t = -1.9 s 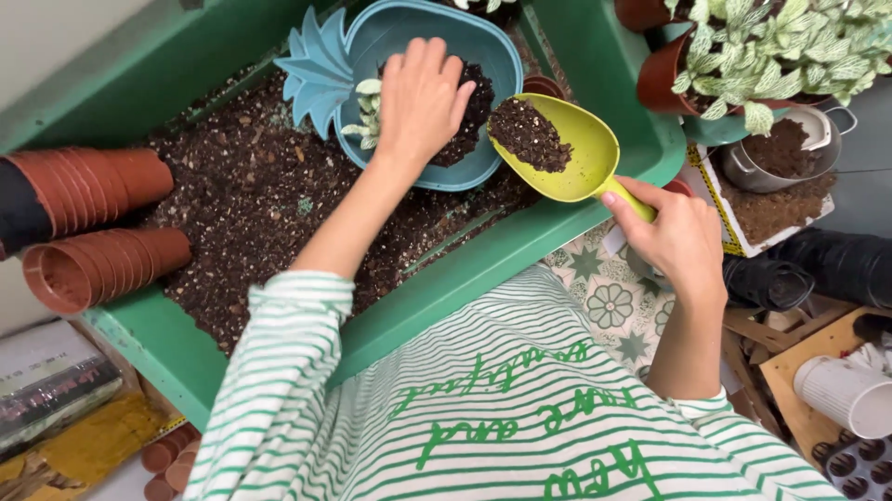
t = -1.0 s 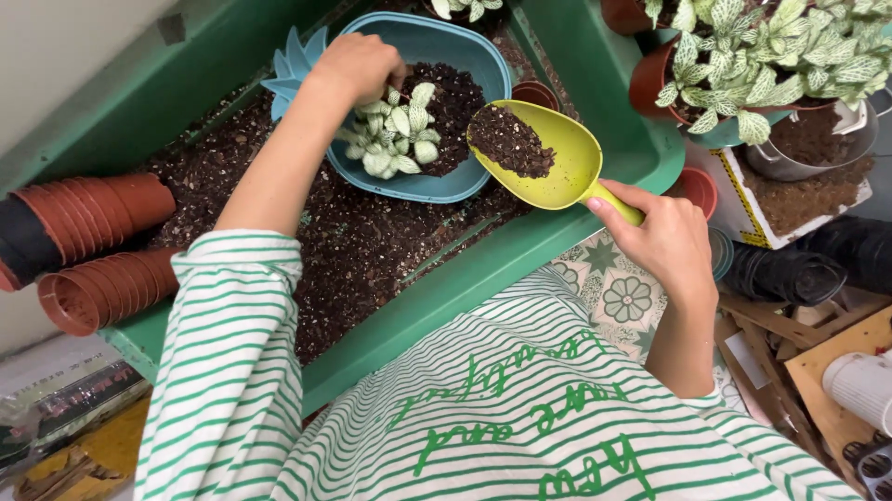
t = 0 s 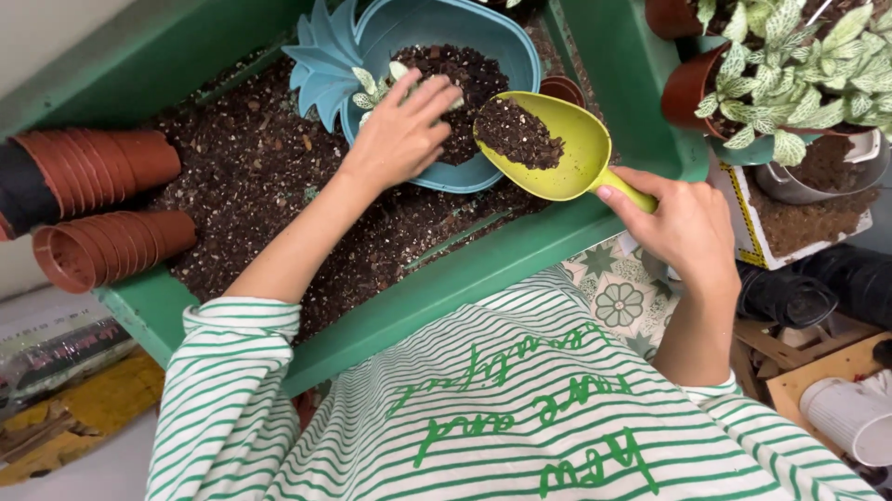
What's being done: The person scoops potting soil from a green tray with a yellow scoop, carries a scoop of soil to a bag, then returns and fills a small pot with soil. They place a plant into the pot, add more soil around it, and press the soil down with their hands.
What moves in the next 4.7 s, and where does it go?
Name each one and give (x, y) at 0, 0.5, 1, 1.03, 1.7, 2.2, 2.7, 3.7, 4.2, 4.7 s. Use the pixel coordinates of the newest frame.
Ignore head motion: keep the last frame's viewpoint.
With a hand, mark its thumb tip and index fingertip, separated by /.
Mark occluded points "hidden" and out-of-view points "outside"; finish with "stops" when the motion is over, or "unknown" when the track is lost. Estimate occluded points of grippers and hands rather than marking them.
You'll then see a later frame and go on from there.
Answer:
yellow plastic scoop: (552, 149) (509, 144) (508, 135) (505, 141) (545, 120) (546, 162) (562, 169) (479, 171) (492, 177) (530, 172)
left hand: (440, 149)/(434, 134) (414, 118)/(422, 98) (419, 115)/(426, 91) (419, 116)/(426, 91) (431, 139)/(423, 117) (421, 172)/(411, 160) (380, 183)/(379, 186) (374, 217)/(373, 217) (373, 208)/(371, 206) (378, 191)/(377, 189)
right hand: (602, 191)/(616, 171) (555, 188)/(573, 147) (553, 176)/(569, 132) (554, 175)/(569, 131) (591, 166)/(613, 124) (608, 202)/(619, 175) (618, 210)/(631, 186) (527, 197)/(532, 195) (541, 214)/(546, 201) (576, 217)/(583, 202)

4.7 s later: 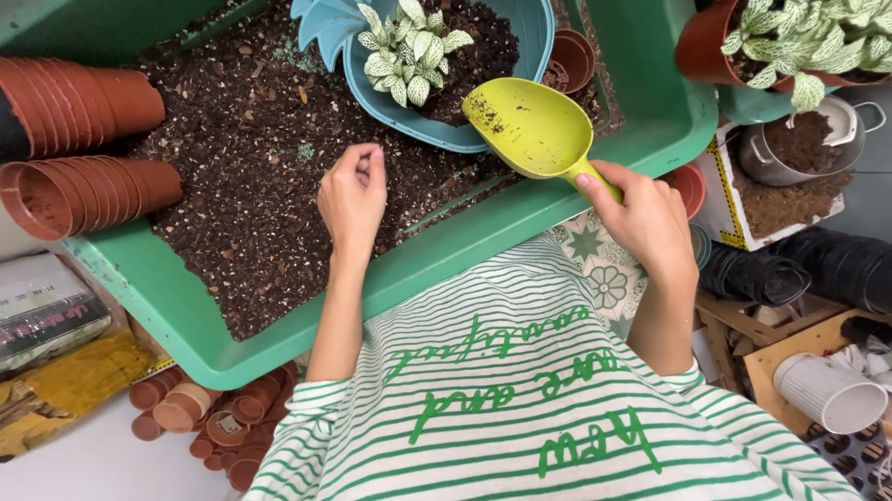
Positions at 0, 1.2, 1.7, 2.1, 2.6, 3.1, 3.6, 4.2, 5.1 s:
yellow plastic scoop: (537, 132) (535, 118) (540, 108) (568, 6) (395, 151) (361, 160) (353, 154) (285, 186) (313, 164)
left hand: (377, 152)/(375, 150) (413, 103)/(411, 107) (380, 158)/(384, 164) (206, 411)/(212, 412) (323, 351)/(325, 353) (322, 369)/(313, 375) (294, 371)/(286, 376) (284, 357)/(274, 360) (239, 356)/(225, 354)
right hand: (583, 177)/(589, 165) (580, 160)/(589, 150) (591, 146)/(602, 136) (619, 67)/(637, 45) (458, 149)/(455, 114) (414, 152)/(403, 125) (421, 142)/(393, 120) (339, 160)/(314, 157) (382, 163)/(371, 140)

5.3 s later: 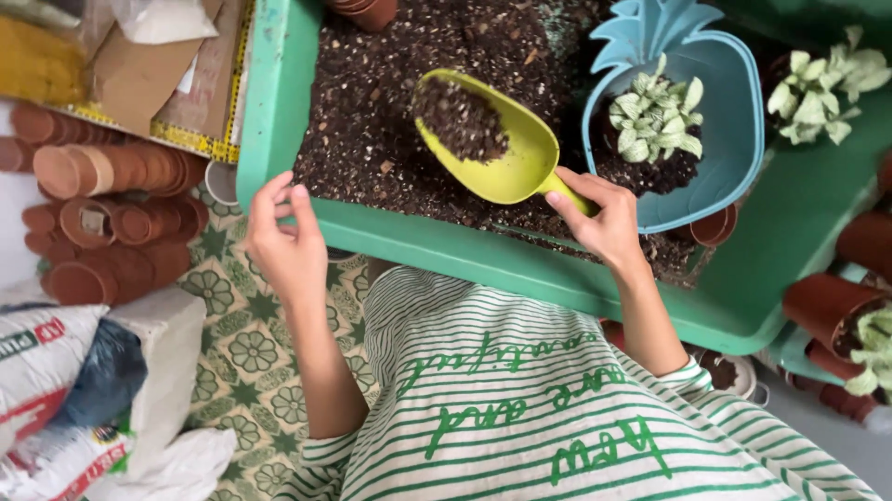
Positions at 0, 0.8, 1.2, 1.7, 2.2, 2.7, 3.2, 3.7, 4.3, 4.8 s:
yellow plastic scoop: (495, 142) (737, 277) (729, 243) (733, 209) (760, 206) (758, 209) (722, 226) (708, 233) (703, 223) (656, 243)
small terracotta-colored pot with white-veined plant: (652, 117) (652, 117) (652, 117) (650, 106) (641, 103) (627, 92) (618, 119) (620, 113) (625, 105) (631, 105)
left hand: (297, 189)/(287, 173) (585, 209)/(580, 193) (605, 180)/(573, 136) (617, 148)/(576, 77) (618, 153)/(588, 70) (603, 136)/(581, 72) (580, 168)/(614, 84) (595, 132)/(621, 121) (603, 125)/(634, 114) (622, 127)/(648, 95)
right hand: (553, 194)/(559, 167) (690, 349)/(704, 339) (698, 317)/(712, 304) (711, 289)/(725, 272) (720, 286)/(732, 271) (722, 286)/(734, 272) (703, 291)/(717, 278) (705, 289)/(715, 275) (702, 277)/(716, 254) (674, 292)/(677, 266)

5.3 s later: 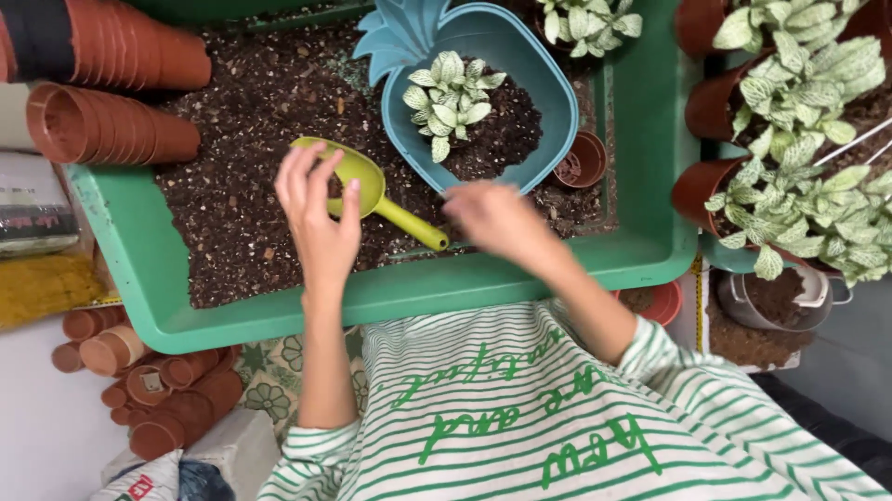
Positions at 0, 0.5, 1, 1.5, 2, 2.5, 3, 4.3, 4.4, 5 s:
small terracotta-colored pot with white-veined plant: (450, 103) (465, 100) (455, 78) (408, 65) (264, 16) (274, 43) (297, 76) (284, 57) (284, 54) (253, 46)
left hand: (354, 181)/(341, 157) (386, 208)/(374, 186) (359, 194)/(345, 170) (363, 159)/(326, 123) (329, 73)/(233, 15) (270, 104)/(234, 15) (353, 155)/(281, 49) (363, 135)/(238, 64) (364, 133)/(244, 68) (352, 110)/(193, 76)
right hand: (456, 205)/(449, 190) (466, 145)/(476, 70) (449, 127)/(476, 63) (395, 133)/(422, 60) (304, 90)/outside (337, 53)/(337, 15) (328, 56)/(367, 34) (329, 39)/(359, 29) (333, 36)/(364, 31) (325, 46)/(348, 35)

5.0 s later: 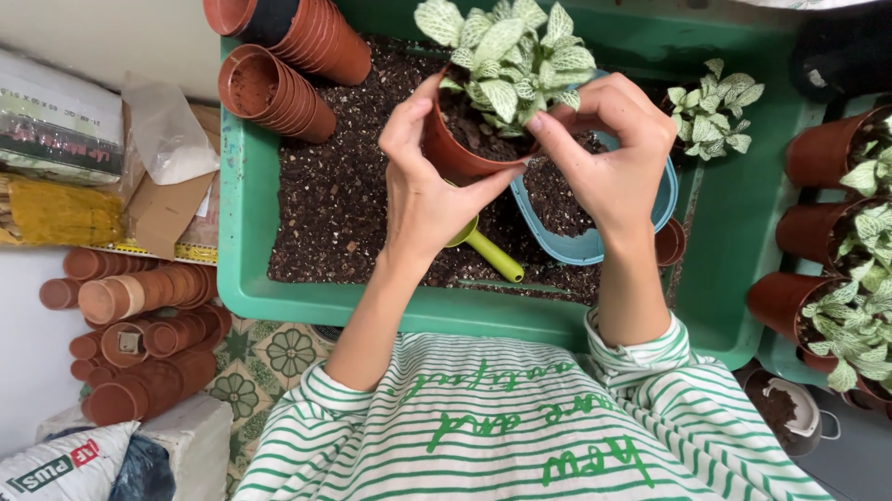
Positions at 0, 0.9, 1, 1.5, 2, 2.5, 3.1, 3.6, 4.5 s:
yellow plastic scoop: (464, 230) (464, 230) (464, 230) (464, 230) (464, 230) (464, 230) (439, 202) (434, 239) (411, 177)
small terracotta-colored pot with white-veined plant: (491, 100) (417, 94) (411, 95) (434, 94) (425, 109) (366, 111) (314, 132) (265, 149) (270, 162)
left hand: (520, 167)/(423, 107) (473, 137)/(360, 102) (466, 137)/(355, 95) (464, 138)/(387, 113) (439, 152)/(365, 126) (423, 154)/(303, 119) (350, 182)/(228, 153) (308, 194)/(193, 174) (305, 206)/(195, 172)
right hand: (536, 114)/(561, 112) (499, 141)/(506, 133) (527, 111)/(534, 90) (442, 151)/(432, 97) (424, 219)/(395, 188) (473, 208)/(477, 188) (477, 248)/(490, 215) (497, 260)/(475, 232) (455, 213)/(454, 181)

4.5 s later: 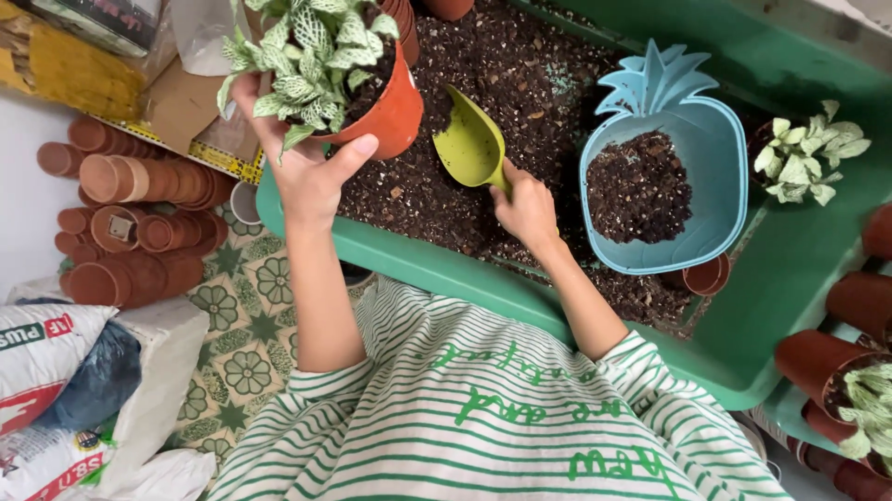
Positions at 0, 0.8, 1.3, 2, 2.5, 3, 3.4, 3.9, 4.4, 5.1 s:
yellow plastic scoop: (471, 142) (669, 128) (647, 120) (528, 149) (530, 178) stops
small terracotta-colored pot with white-veined plant: (343, 86) (456, 67) (478, 55) (481, 47) (506, 39) (544, 35) (551, 38) (559, 45) (552, 69) (524, 72)
left hand: (368, 144)/(261, 74) (484, 117)/(403, 50) (510, 105)/(432, 50) (487, 99)/(402, 12) (521, 101)/(427, 1) (564, 114)/(464, 5) (568, 113)/(473, 7) (567, 121)/(471, 20) (548, 140)/(466, 35) (523, 140)/(447, 22)
right hand: (498, 191)/(506, 157) (706, 214)/(729, 165) (682, 201)/(707, 152) (538, 195)/(552, 182) (552, 170)/(557, 143) (538, 125)/(583, 76) (531, 138)/(575, 90) (551, 152)/(565, 100) (624, 156)/(636, 131) (626, 168)/(646, 142)

